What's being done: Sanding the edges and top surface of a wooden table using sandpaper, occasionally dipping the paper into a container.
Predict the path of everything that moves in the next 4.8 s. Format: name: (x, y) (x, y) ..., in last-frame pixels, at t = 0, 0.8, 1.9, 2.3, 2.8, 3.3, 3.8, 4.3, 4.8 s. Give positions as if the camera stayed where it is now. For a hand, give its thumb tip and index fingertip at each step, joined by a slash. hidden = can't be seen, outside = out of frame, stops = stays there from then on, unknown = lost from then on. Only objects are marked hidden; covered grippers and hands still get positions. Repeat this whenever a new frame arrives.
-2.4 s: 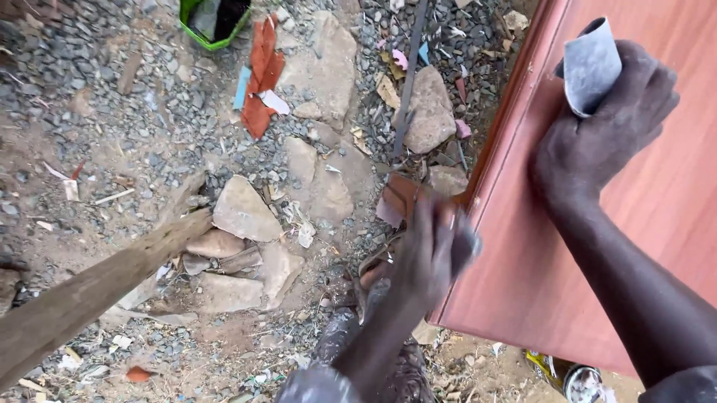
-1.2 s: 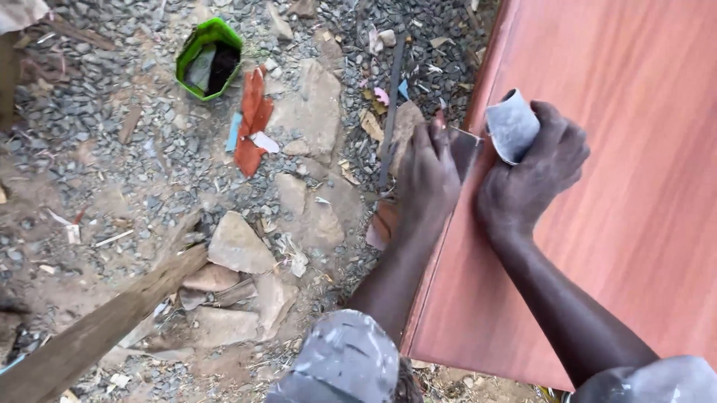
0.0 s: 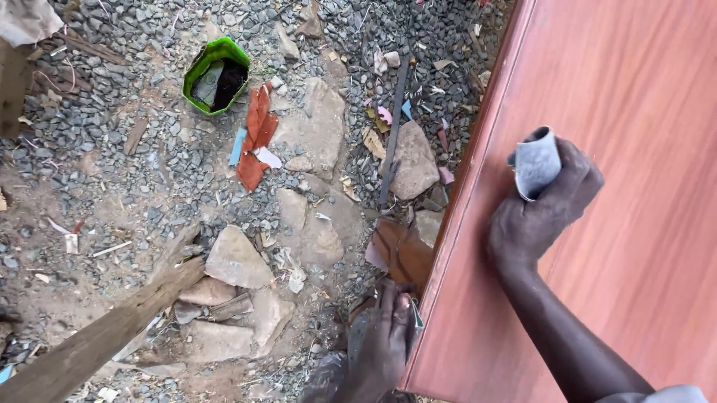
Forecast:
dark folded sandpaper piece: (412, 322) (486, 158) (463, 208) (458, 217) (481, 151) (485, 104) (515, 58) (477, 146) (470, 153)
light gray rolled sandpaper: (537, 163) (580, 0) outside (568, 3) (574, 1) outside outside (572, 1) outside
left hand: (403, 296)/(395, 277) (483, 129)/(461, 123) (466, 166)/(461, 177) (459, 187)/(458, 183) (477, 109)/(466, 108) (480, 71)/(492, 56) (523, 25)/(503, 24) (476, 108)/(473, 95) (459, 127)/(470, 112)
right hand: (531, 162)/(550, 139) (579, 17)/outside outside (570, 9)/outside (577, 19)/outside (576, 9)/outside outside (580, 10)/outside outside

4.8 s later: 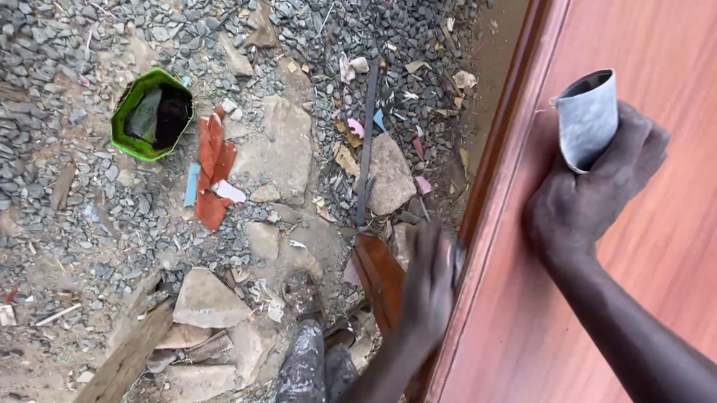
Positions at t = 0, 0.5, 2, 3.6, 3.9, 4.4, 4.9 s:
dark folded sandpaper piece: (456, 266) (430, 331) (424, 369) outside outside (421, 396) (435, 386)
light gray rolled sandpaper: (587, 120) (588, 127) (595, 119) (556, 268) (545, 306) (539, 313) (595, 181)
left hand: (443, 238)/(453, 209) (438, 315)/(434, 288) (439, 342)/(438, 340) outside outside (430, 393)/(425, 376) (448, 361)/(431, 351)
right hand: (552, 105)/(597, 116) (571, 142)/(575, 127) (579, 127)/(594, 130) (545, 256)/(552, 245) (528, 294)/(537, 287) (528, 309)/(533, 305) (584, 176)/(621, 145)

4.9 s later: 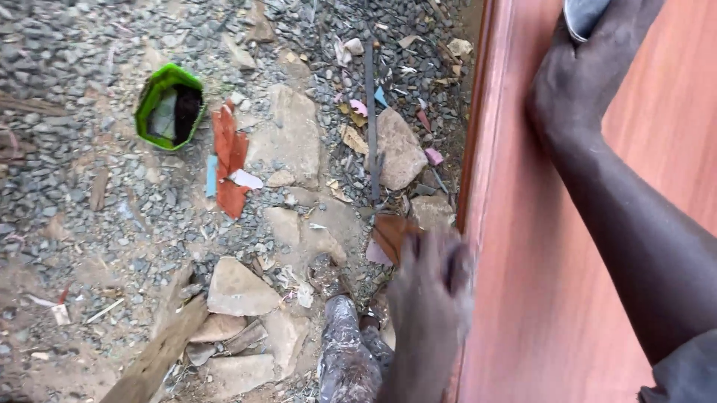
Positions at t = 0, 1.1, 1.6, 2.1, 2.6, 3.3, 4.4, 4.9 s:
dark folded sandpaper piece: (460, 274) (483, 128) (484, 108) (473, 65) (436, 262) (444, 281) (482, 34) outside
light gray rolled sandpaper: (584, 16) outside outside outside outside (564, 20) outside outside
left hand: (469, 244)/(452, 244) (477, 99)/(466, 101) (475, 87)/(462, 90) (459, 46)/(453, 51) (449, 258)/(435, 223) (460, 250)/(449, 246) (504, 2)/(478, 15) outside
right hand: (573, 17)/outside outside outside outside unknown

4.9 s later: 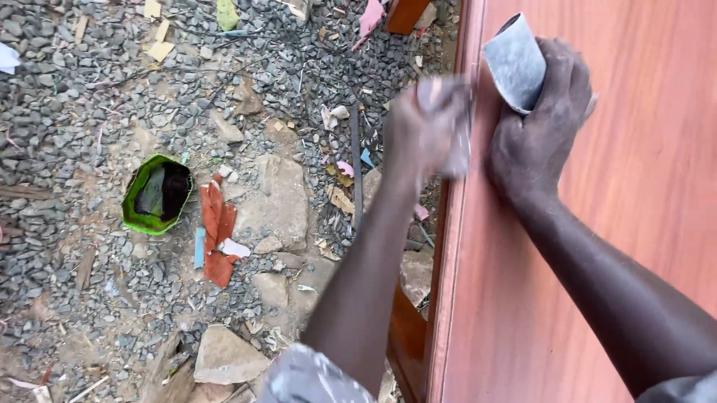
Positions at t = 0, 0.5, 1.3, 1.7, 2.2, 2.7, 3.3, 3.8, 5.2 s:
dark folded sandpaper piece: (453, 123) (441, 180) (448, 203) outside outside (486, 117) (455, 160) outside outside
light gray rolled sandpaper: (514, 63) (514, 56) outside outside outside outside outside outside outside
left hand: (468, 101)/(453, 103) (460, 144)/(441, 153) (443, 185)/(437, 148) outside outside (480, 72)/(461, 67) (451, 172)/(468, 90) outside outside
right hand: (524, 111)/(534, 44) (528, 93)/(539, 26) (554, 20)/outside outside outside outside outside outside outside

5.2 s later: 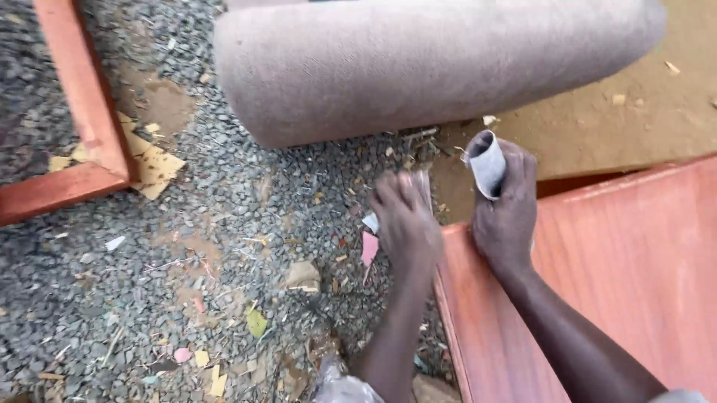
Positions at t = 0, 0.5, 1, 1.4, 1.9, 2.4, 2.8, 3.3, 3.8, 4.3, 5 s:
dark folded sandpaper piece: (420, 195) (427, 224) (454, 340) (425, 232) (474, 380) (470, 395) outside outside outside (442, 380) outside
light gray rolled sandpaper: (485, 163) (490, 158) (494, 159) (512, 175) outside outside outside outside outside outside (558, 402)
left hand: (413, 193)/(407, 189) (414, 216)/(410, 203) (406, 333)/(436, 281) (435, 239)/(415, 201) (484, 368)/(434, 315) (467, 378)/(432, 347) outside/(454, 372) outside outside/(446, 383) (427, 342)/(429, 323) outside
right hand: (490, 177)/(490, 145) (484, 167)/(492, 142) (483, 163)/(494, 145) (502, 172)/(506, 173) (582, 398)/(576, 375) (567, 398)/(568, 376) outside/(566, 376) outside/(548, 383) (550, 391)/(547, 373) (555, 380)/(554, 361) (548, 380)/(547, 364)

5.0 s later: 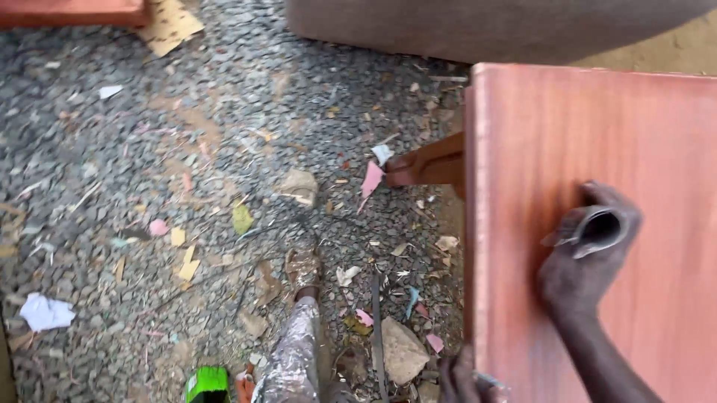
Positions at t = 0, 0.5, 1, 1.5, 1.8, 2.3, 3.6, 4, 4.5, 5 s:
dark folded sandpaper piece: (488, 387) outside outside outside outside outside outside outside outside outside
light gray rolled sandpaper: (589, 229) outside outside outside outside outside outside outside outside outside
left hand: (477, 355)/(465, 334) outside outside outside outside outside outside outside outside outside
right hand: (583, 205)/(587, 188) (573, 222)/(588, 203) outside outside outside outside outside outside outside outside

